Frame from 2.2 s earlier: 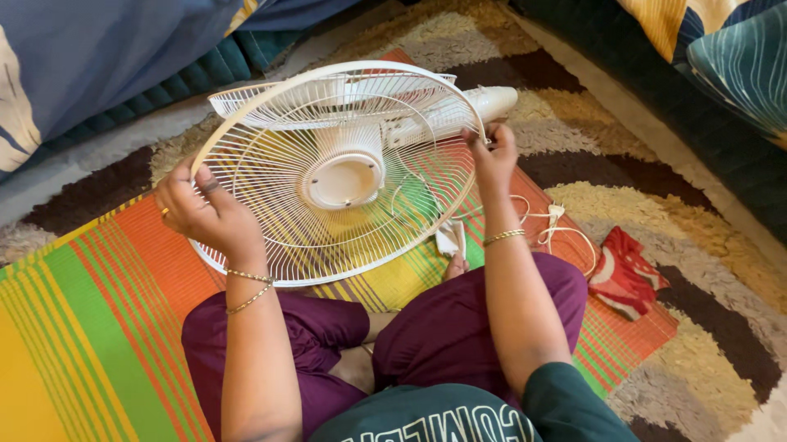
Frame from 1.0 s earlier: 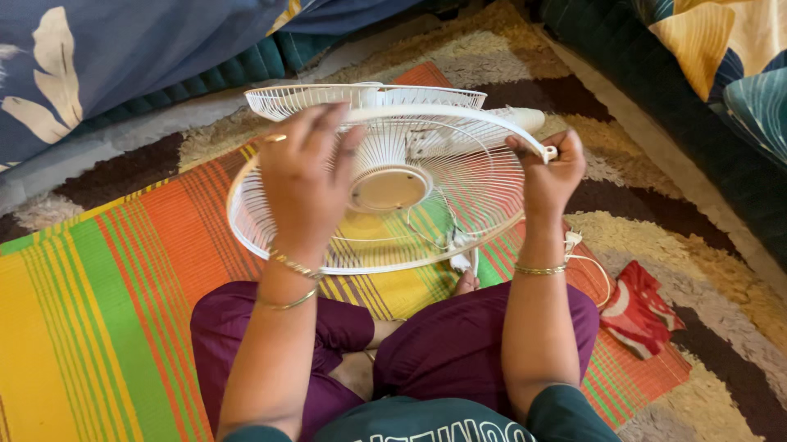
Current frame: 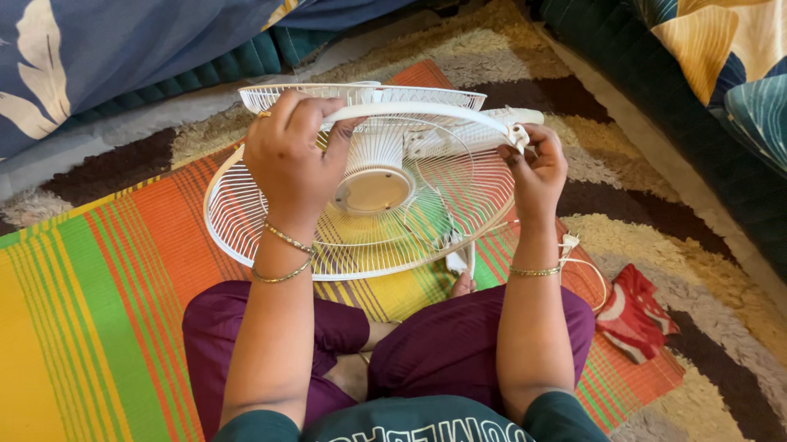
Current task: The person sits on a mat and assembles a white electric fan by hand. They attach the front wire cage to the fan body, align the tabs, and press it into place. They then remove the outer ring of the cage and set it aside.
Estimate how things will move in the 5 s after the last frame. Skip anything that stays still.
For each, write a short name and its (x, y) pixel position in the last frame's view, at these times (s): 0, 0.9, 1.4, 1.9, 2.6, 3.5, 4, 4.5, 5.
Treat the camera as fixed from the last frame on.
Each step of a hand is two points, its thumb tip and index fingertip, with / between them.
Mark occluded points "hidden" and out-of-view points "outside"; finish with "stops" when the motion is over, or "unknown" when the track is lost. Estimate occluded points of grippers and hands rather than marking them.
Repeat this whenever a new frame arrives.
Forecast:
white front wire fan cage with rim ring: (371, 192) (353, 183) (351, 183) (347, 179) (409, 179) (415, 185) (418, 186) (420, 192) (416, 198)
left hand: (365, 115)/(336, 111) (316, 108)/(286, 105) (303, 106)/(275, 103) (287, 97)/(255, 100) (274, 163)/(261, 169) (306, 176)/(290, 188) (305, 172)/(286, 193) (322, 150)/(309, 140) (374, 103)/(370, 94)
right hand: (499, 146)/(516, 133) (487, 148)/(500, 151) (481, 145)/(501, 155) (466, 197)/(474, 191) (548, 137)/(560, 156) (529, 154)/(536, 149) (528, 142)/(544, 156) (535, 137)/(549, 139) (551, 133)/(544, 135)

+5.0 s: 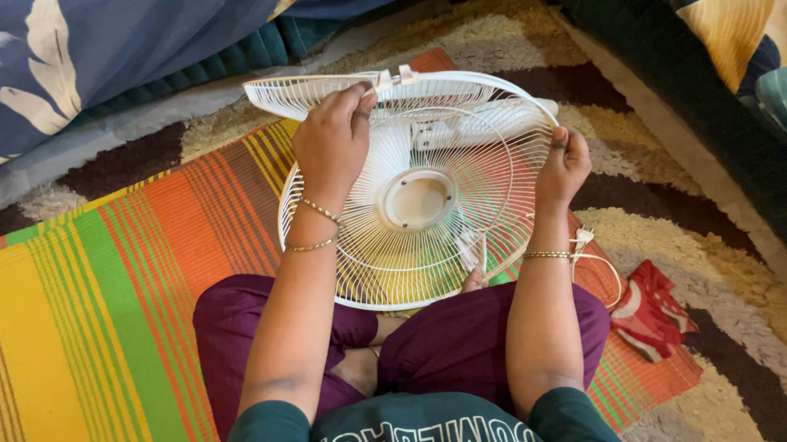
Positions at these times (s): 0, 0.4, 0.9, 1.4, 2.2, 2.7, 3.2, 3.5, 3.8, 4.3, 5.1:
white front wire fan cage with rim ring: (417, 196) (419, 201) (419, 202) (428, 210) (429, 214) (440, 219) (389, 199) (368, 188) (375, 186) (383, 189) (375, 189)
left hand: (373, 98)/(368, 89) (366, 110)/(364, 98) (372, 101)/(362, 113) (399, 131)/(377, 135) (398, 141)/(377, 134) (491, 127)/(489, 106) (368, 104)/(367, 91) (296, 106)/(283, 96) (307, 99)/(292, 90) (277, 121)/(264, 111) (383, 77)/(387, 74)
right hand: (560, 129)/(553, 131) (557, 127)/(549, 135) (553, 126)/(547, 139) (552, 119)/(549, 117) (532, 122)/(544, 123) (547, 131)/(547, 124) (534, 133)/(544, 131) (495, 142)/(506, 146) (502, 146)/(518, 151) (506, 141)/(528, 156) (512, 143)/(519, 140)

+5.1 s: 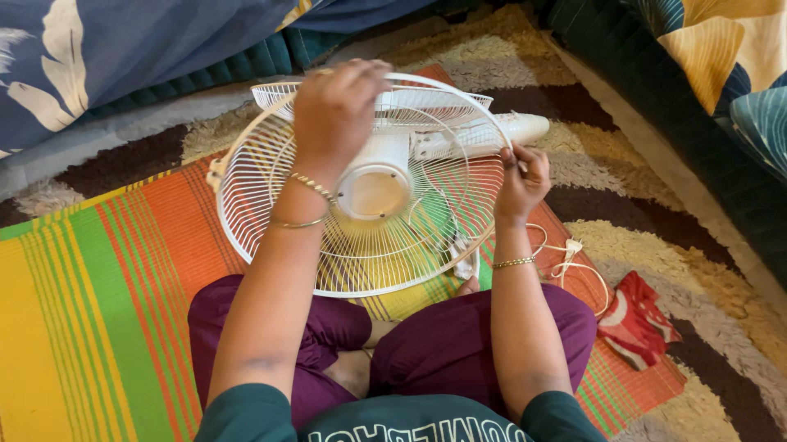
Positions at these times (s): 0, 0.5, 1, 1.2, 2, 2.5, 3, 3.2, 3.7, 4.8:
white front wire fan cage with rim ring: (371, 190) (367, 196) (355, 193) (352, 192) (395, 192) (370, 187) (368, 185) (367, 187) (372, 198) (401, 197)
left hand: (382, 82)/(386, 79) (419, 96)/(420, 89) (375, 84)/(380, 79) (341, 82)/(349, 75) (339, 115)/(339, 105) (293, 114)/(281, 112) (288, 117)/(279, 110) (285, 120)/(276, 114) (326, 123)/(278, 142) (257, 211)/(245, 196)
right hand: (504, 149)/(510, 147) (493, 148)/(496, 144) (480, 203)/(491, 190) (481, 189)/(494, 182) (529, 139)/(549, 157) (505, 163)/(515, 164) (493, 157)/(502, 162) (490, 157)/(497, 162) (527, 143)/(531, 137) (551, 144)/(565, 153)

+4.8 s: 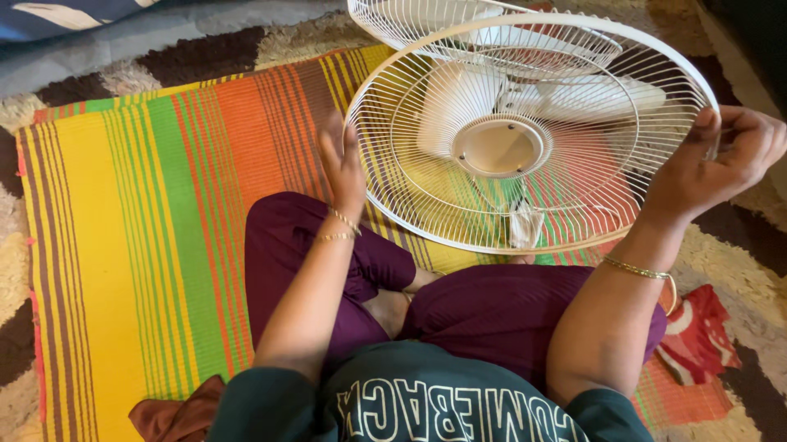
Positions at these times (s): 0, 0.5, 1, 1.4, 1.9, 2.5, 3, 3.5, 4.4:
white front wire fan cage with rim ring: (504, 144) (517, 138) (513, 129) (512, 128) (516, 126) (516, 120) (506, 117) (496, 114) (357, 87)
left hand: (351, 131)/(337, 115) (380, 169)/(379, 171) (384, 161)/(380, 161) (407, 194)/(404, 194) (405, 194)/(403, 194) (400, 170)/(402, 170) (392, 165)/(399, 164) (371, 159)/(379, 158) (224, 133)/(210, 125)
right hand: (704, 111)/(710, 126) (731, 116)/(727, 138) (707, 110)/(717, 132) (714, 108)/(720, 128) (688, 127)/(691, 137) (690, 127)/(691, 123) (679, 123)/(676, 130) (701, 141)/(681, 160) (524, 114)/(507, 104)

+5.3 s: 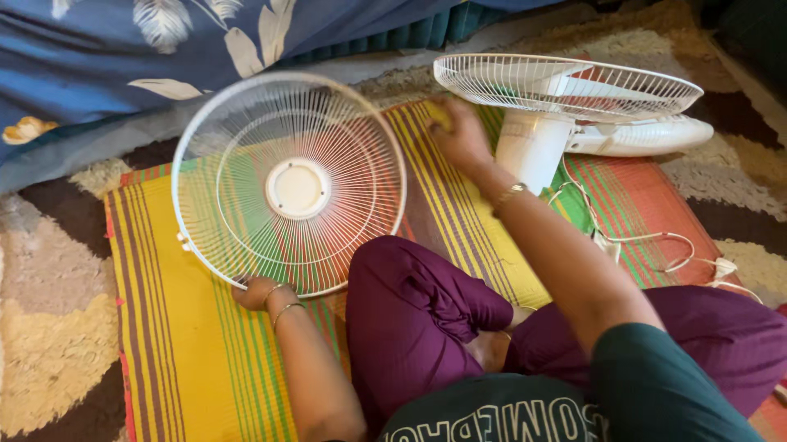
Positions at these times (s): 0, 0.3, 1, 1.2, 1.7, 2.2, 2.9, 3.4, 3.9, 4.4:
white front wire fan cage with rim ring: (296, 188) (299, 193) (292, 183) (294, 181) (285, 179) (254, 153) (253, 194) (526, 163) (677, 275) (718, 263)
white fan body with blades and rear cage: (551, 114) (551, 114) (556, 140) (572, 163) (578, 208) (602, 246) stops
left hand: (244, 281)/(239, 274) (244, 272)/(235, 266) (259, 264)/(253, 268) (263, 263)/(256, 264) (282, 242)/(286, 240) (257, 232)/(257, 229) (219, 345)/(213, 334) (323, 311)/(330, 282) (460, 258)/(490, 274) (587, 268)/(565, 238)
right hand: (431, 120)/(432, 100) (592, 32)/(614, 19) (553, 227)/(577, 160) (522, 271)/(533, 213) (458, 296)/(463, 245) (466, 306)/(513, 248) (508, 213)/(530, 171) outside outside outside

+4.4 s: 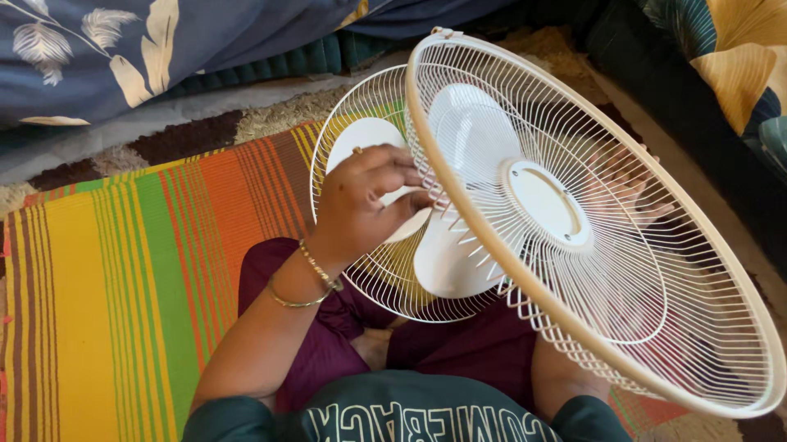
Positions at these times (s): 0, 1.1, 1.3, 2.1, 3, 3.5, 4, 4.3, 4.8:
white front wire fan cage with rim ring: (553, 209) (537, 138) (497, 160) (468, 181) (461, 184) (458, 165) (453, 153) (467, 157) (485, 171)
white fan body with blades and rear cage: (445, 190) (445, 190) (445, 190) (445, 190) (443, 183) (440, 171) (435, 164) (441, 163) (443, 173)
left hand: (434, 208)/(420, 188) (371, 66)/(354, 84) (359, 128)/(350, 148) (355, 174)/(347, 190) (352, 205)/(320, 230) (327, 177)/(321, 195) (315, 172)/(318, 174) (328, 181)/(329, 171) (356, 208)/(364, 210)
right hand: (680, 160)/(665, 130) (676, 169)/(653, 161) (620, 165)/(601, 176) (567, 173)/(563, 193) (566, 172)/(558, 186) (558, 172)/(542, 178) (558, 178)/(538, 179) (570, 174)/(543, 176) (570, 184)/(551, 184)

